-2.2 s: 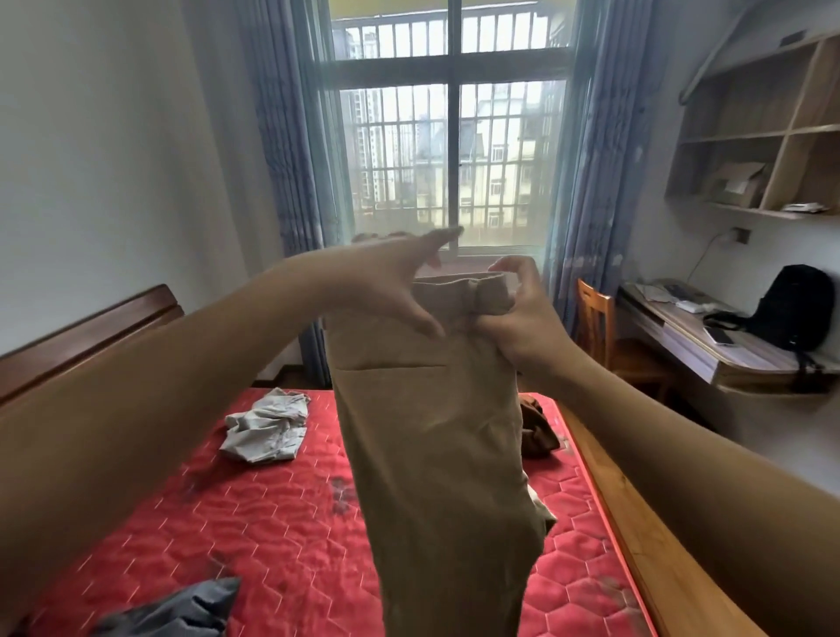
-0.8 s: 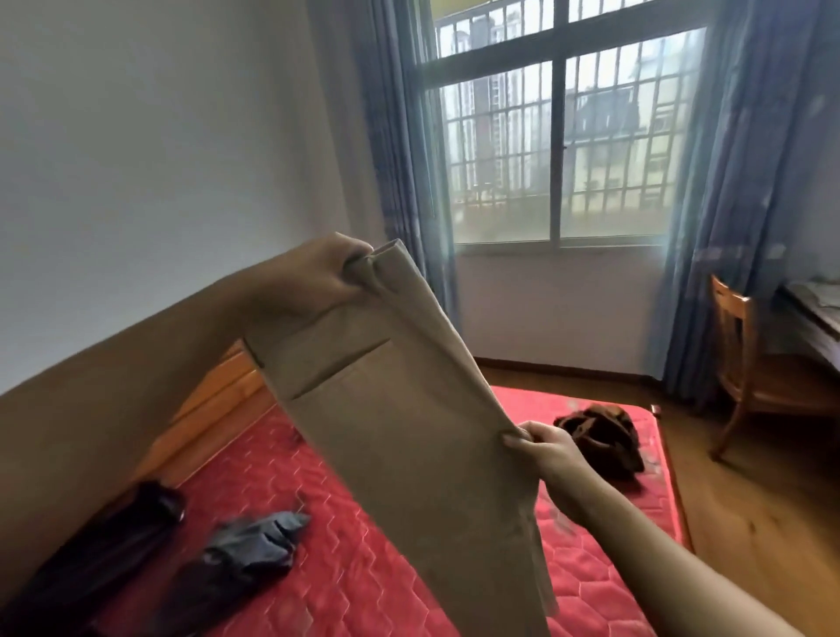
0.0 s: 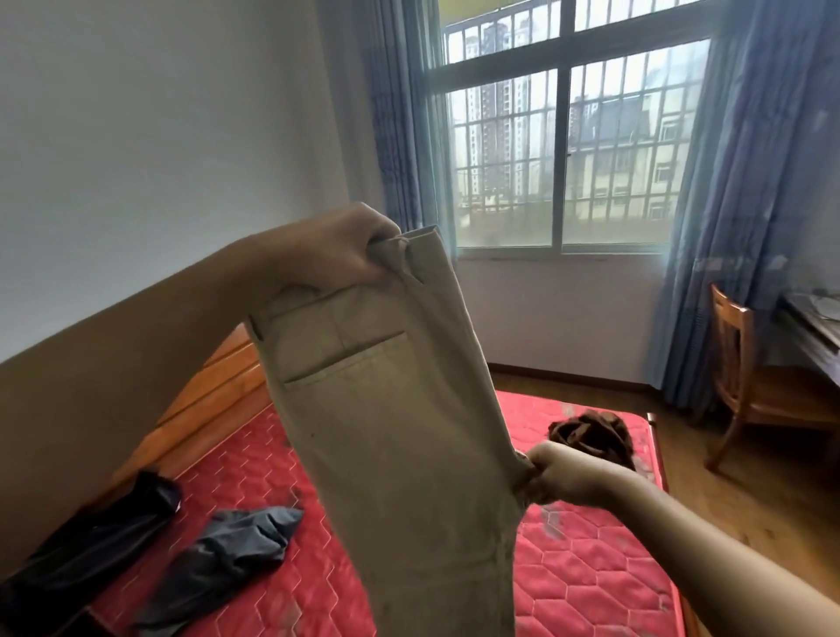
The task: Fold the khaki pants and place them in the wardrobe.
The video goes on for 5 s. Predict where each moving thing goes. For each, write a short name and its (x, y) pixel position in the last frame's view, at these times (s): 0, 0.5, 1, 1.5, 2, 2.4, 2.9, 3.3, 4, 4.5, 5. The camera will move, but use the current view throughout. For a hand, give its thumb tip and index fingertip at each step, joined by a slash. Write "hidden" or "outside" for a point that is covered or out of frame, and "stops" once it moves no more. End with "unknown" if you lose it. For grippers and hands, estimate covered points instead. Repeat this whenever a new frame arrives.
khaki pants: (400, 440) (383, 463) (265, 426) (221, 409) (392, 545) (419, 567) (441, 550) (441, 550) (423, 604) (424, 620) outside
left hand: (395, 282)/(390, 277) (357, 344)/(372, 315) (265, 314)/(275, 284) (263, 288)/(269, 265) (376, 449)/(384, 439) (395, 481)/(401, 481) (429, 476)/(435, 465) (403, 605)/(405, 587) outside outside outside
right hand: (533, 503)/(529, 500) (423, 325)/(421, 327) (374, 320)/(376, 310) (370, 318)/(372, 300) (463, 461)/(461, 467) (471, 504)/(461, 500) (484, 500)/(495, 491) outside outside outside outside

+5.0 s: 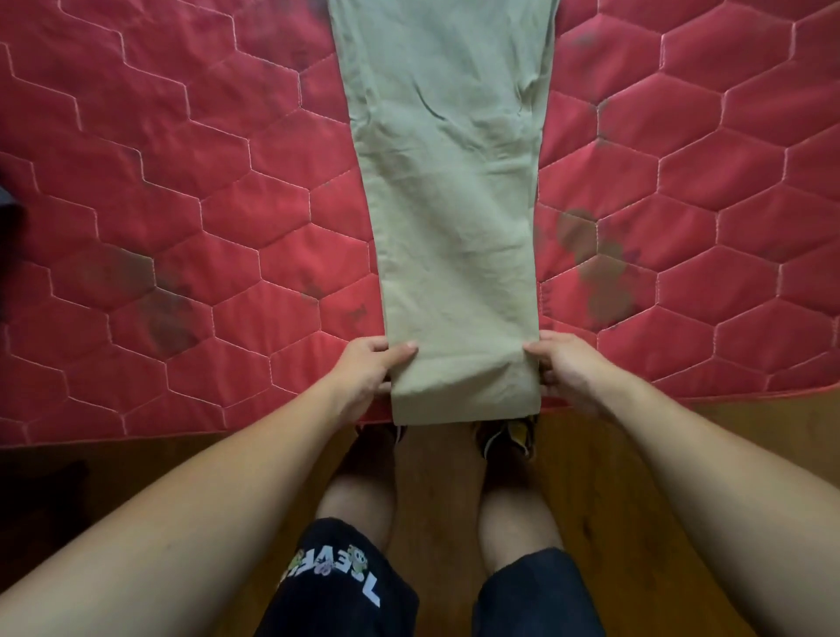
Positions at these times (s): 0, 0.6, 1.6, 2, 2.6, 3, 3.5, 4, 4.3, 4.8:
khaki pants: (450, 184) (458, 272) (495, 103) (424, 38) (424, 8) (444, 27) outside outside outside (444, 98)
left hand: (417, 345)/(421, 349) (415, 415)/(414, 406) (338, 314)/(368, 237) (394, 261)/(377, 227) (388, 274)/(377, 260) (387, 230)/(386, 218) (370, 95)/(372, 82) (374, 130)/(381, 126) (402, 257)/(411, 245) (406, 287)/(413, 289)
right hand: (523, 349)/(509, 348) (521, 398)/(511, 391) (580, 264)/(538, 235) (497, 234)/(513, 211) (498, 250)/(487, 253) (495, 192)/(487, 202) (484, 69)/(474, 74) (480, 119)/(475, 141) (495, 234)/(481, 231) (496, 281)/(485, 283)

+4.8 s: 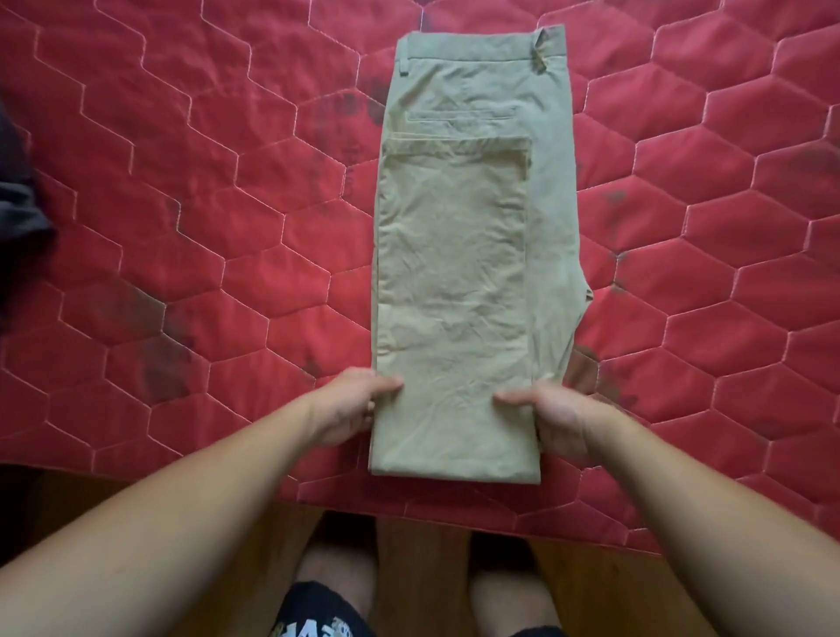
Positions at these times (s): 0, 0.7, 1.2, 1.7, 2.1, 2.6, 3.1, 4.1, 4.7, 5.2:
khaki pants: (472, 260) (471, 250) (470, 244) (470, 241) (472, 230) (475, 235) (477, 245) (478, 175) (488, 184) (495, 194)
left hand: (404, 384)/(410, 387) (405, 77)/(417, 90) (405, 62)/(399, 36) (451, 194)/(445, 135) (440, 290)/(436, 234) (425, 399)/(428, 342) (352, 382)/(389, 346) (398, 282)/(396, 279) (408, 241)/(400, 188) (406, 193)/(418, 164)
right hand: (492, 399)/(482, 394) (520, 95)/(504, 108) (535, 67)/(533, 63) (474, 197)/(498, 142) (477, 288)/(494, 232) (486, 402)/(490, 346) (535, 386)/(522, 366) (567, 232)/(566, 235) (546, 257)/(527, 249) (551, 255)/(537, 239)

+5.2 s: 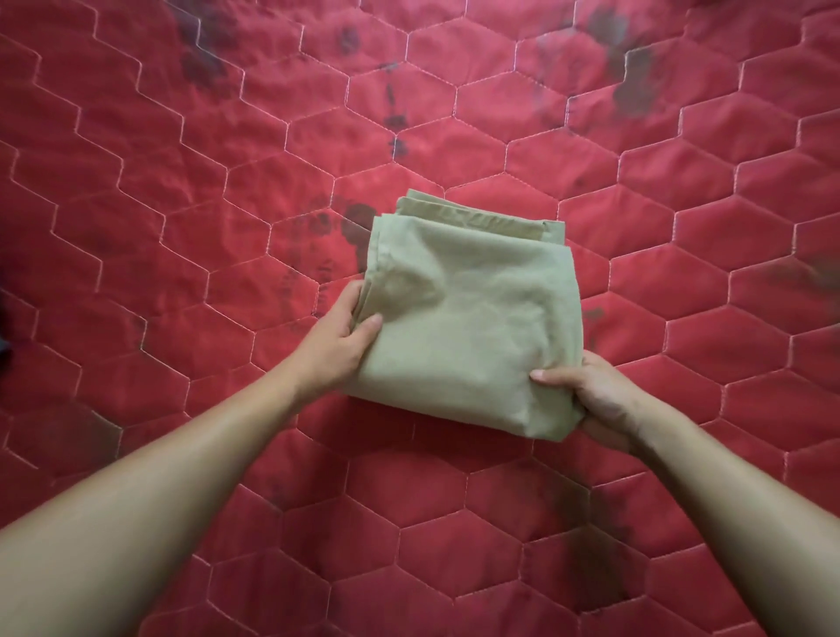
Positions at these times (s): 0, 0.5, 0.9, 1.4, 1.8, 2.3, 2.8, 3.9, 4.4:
khaki pants: (470, 319) (464, 310) (459, 314) (459, 309) (456, 307) (459, 311) (458, 350) (438, 330) (437, 370)
left hand: (378, 319)/(390, 290) (381, 282)/(391, 266) (381, 332)/(373, 312) (428, 288)/(426, 226) (443, 273)/(443, 219) (414, 342)/(414, 288) (441, 282)/(434, 234) (339, 430)/(359, 407) (403, 355)/(394, 299)
right hand: (530, 381)/(516, 360) (532, 342)/(526, 330) (531, 342)/(523, 332) (481, 314)/(502, 253) (471, 290)/(491, 240) (479, 356)/(498, 303) (482, 303)/(499, 241) (522, 426)/(514, 404) (442, 357)/(469, 297)

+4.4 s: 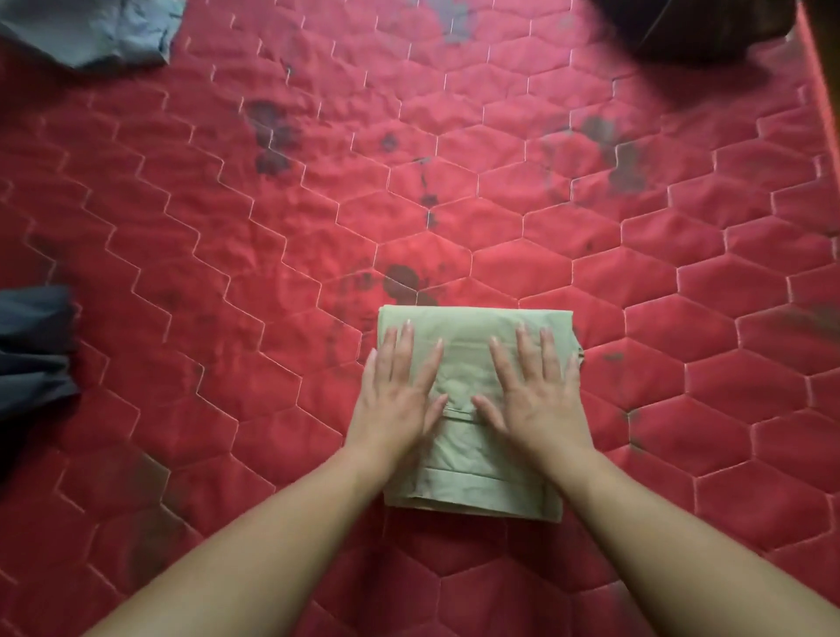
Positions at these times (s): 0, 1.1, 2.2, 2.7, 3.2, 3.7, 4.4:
left hand: (441, 396)/(431, 344) (416, 396)/(371, 350) unknown
right hand: (477, 398)/(498, 343) (533, 406)/(577, 382) unknown

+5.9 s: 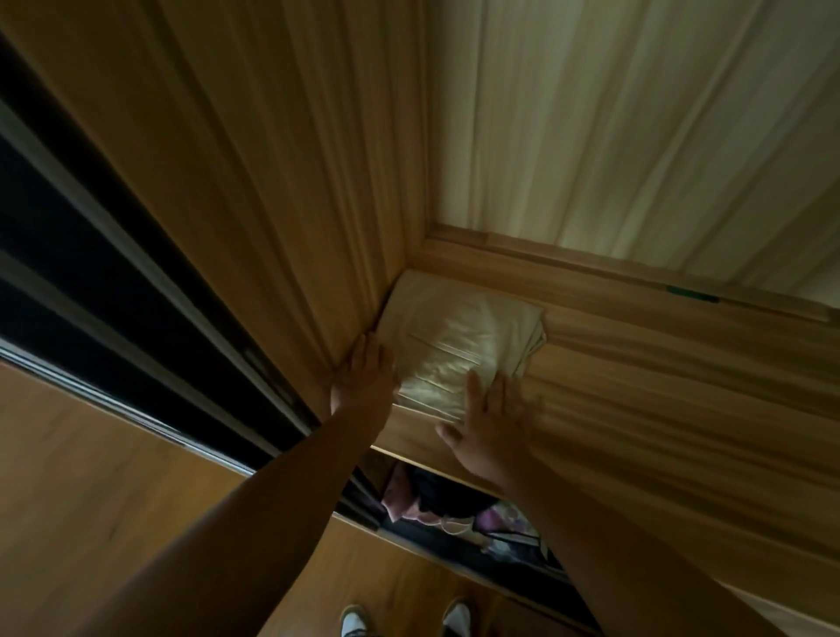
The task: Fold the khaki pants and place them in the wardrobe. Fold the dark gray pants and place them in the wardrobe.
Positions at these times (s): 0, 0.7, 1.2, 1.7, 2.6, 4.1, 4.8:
left hand: (391, 378)/(383, 344) (371, 433)/(378, 409) (184, 624)/(190, 590) outside unknown
right hand: (438, 417)/(474, 367) (483, 434)/(488, 413) (271, 620)/(290, 574) outside outside outside outside

